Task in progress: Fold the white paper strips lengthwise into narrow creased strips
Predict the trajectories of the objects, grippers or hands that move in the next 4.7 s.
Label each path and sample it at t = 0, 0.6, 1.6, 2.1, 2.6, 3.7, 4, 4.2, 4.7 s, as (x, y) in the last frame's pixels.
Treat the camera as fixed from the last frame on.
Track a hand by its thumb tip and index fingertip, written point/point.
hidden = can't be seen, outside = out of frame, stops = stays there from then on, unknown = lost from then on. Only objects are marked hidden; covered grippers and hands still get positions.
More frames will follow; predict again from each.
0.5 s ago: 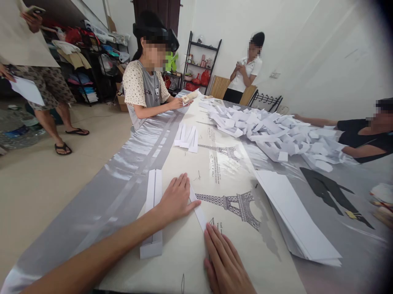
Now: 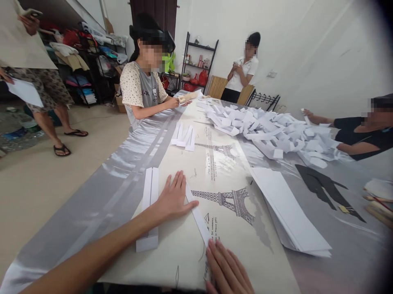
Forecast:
folded white paper strip: (199, 220) (200, 218) (198, 222) (199, 194) (191, 190) (189, 194) (187, 199) (184, 205) (190, 206)
left hand: (198, 202)/(188, 177) (196, 198)/(188, 176) (191, 186)/(190, 180) (187, 190)/(190, 195) (174, 184)/(171, 188) (184, 174)/(184, 179) (183, 174)/(184, 174) (179, 170)/(180, 172) (162, 175)/(159, 180)
right hand: (212, 272)/(206, 248) (206, 220)/(198, 213) (208, 262)/(201, 246) (208, 197)/(207, 201) (208, 193)/(210, 202) (193, 191)/(186, 192) (189, 195)/(193, 200) (184, 201)/(187, 191) (189, 204)/(186, 195)

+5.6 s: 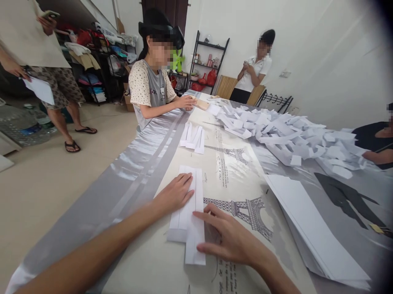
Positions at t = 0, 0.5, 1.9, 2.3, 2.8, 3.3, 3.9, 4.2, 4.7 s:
folded white paper strip: (196, 216) (194, 215) (195, 209) (195, 207) (195, 207) (197, 203) (197, 206) stops
left hand: (194, 190)/(195, 179) (194, 188)/(194, 179) (194, 188)/(196, 178) (194, 188)/(195, 179) (194, 188)/(196, 179) (197, 230)/(191, 225) stops
right hand: (198, 247)/(192, 218) (200, 261)/(194, 245) (195, 247)/(188, 249) (194, 239)/(193, 248) (194, 236)/(190, 228) (193, 237)/(201, 224) (206, 236)/(206, 229) (208, 236)/(206, 229) (208, 270)/(187, 241)

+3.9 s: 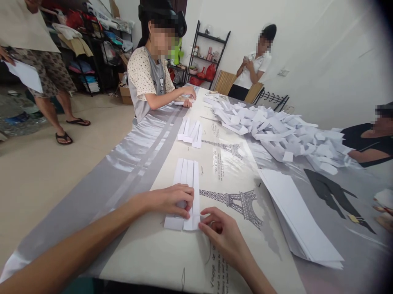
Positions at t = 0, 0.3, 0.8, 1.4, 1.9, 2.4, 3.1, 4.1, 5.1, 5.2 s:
folded white paper strip: (193, 196) (194, 196) (194, 197) (196, 200) (185, 198) (216, 147) hidden (212, 138) stops
left hand: (192, 218)/(185, 214) (191, 217)/(185, 215) (191, 218)/(185, 214) (192, 223)/(183, 215) (190, 219)/(191, 208) (189, 212)/(201, 181) (185, 221)/(201, 208) (185, 197)/(199, 189) (181, 185)/(185, 176) (181, 185)/(185, 176)
right hand: (201, 224)/(201, 218) (203, 224)/(201, 218) (202, 254)/(183, 229) (203, 261)/(185, 230) (192, 255)/(187, 228) (210, 176)/(213, 169) unknown

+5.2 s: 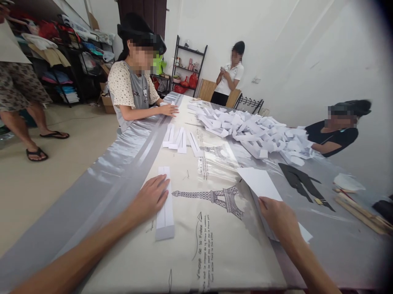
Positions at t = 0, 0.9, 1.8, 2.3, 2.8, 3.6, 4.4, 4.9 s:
wide white paper strip: (271, 198) hidden (188, 199) (182, 199) (185, 204) (185, 206) stops
left hand: (167, 191)/(171, 182) (164, 190)/(168, 183) (175, 198)/(182, 190) (176, 205)/(183, 197) (174, 198)/(181, 196) (176, 198)/(180, 189) stops

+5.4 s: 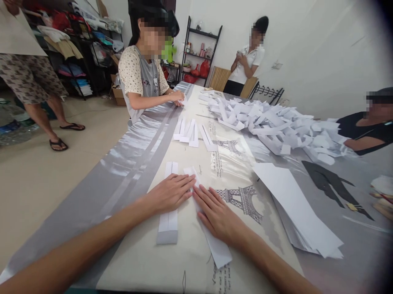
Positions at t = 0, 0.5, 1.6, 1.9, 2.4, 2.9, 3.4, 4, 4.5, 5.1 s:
wide white paper strip: (206, 215) (206, 212) (207, 215) (208, 215) (206, 215) (209, 211) (205, 194) (203, 197) (207, 188) (212, 179)
left hand: (193, 193)/(198, 182) (201, 196)/(201, 181) (209, 192)/(200, 169) (208, 190)/(198, 170) (198, 174)/(195, 167) (191, 182)/(202, 178) (199, 189)/(200, 197) (196, 190)/(194, 193) (180, 175)/(176, 180) (174, 168)/(170, 173)
right hand: (200, 212)/(191, 192) (203, 217)/(197, 198) (238, 290)/(225, 261) (221, 226)/(217, 215) (215, 212)/(207, 204) (205, 199)/(214, 200) (208, 195)/(207, 201) (212, 197)/(209, 204) (239, 187)/(236, 190) (262, 171)/(261, 173)

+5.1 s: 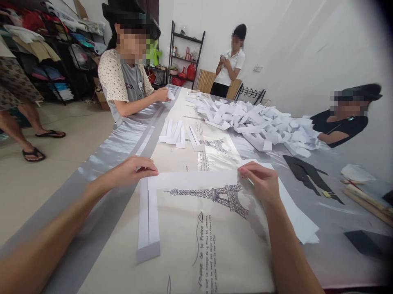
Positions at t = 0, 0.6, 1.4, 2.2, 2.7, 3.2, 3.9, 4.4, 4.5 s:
wide white paper strip: (196, 180) (208, 191) (202, 213) (204, 213) (202, 217) stops
left hand: (157, 171)/(154, 177) (181, 194)/(176, 196) (181, 195)/(182, 185) (181, 192)/(182, 189) (177, 189)/(181, 190) (183, 195)/(186, 181) stops
right hand: (243, 168)/(242, 170) (216, 172)/(217, 164) (196, 193)/(189, 187) (187, 199)/(182, 185) (188, 196)/(178, 189) (189, 196)/(180, 182) (189, 196)/(178, 185) stops

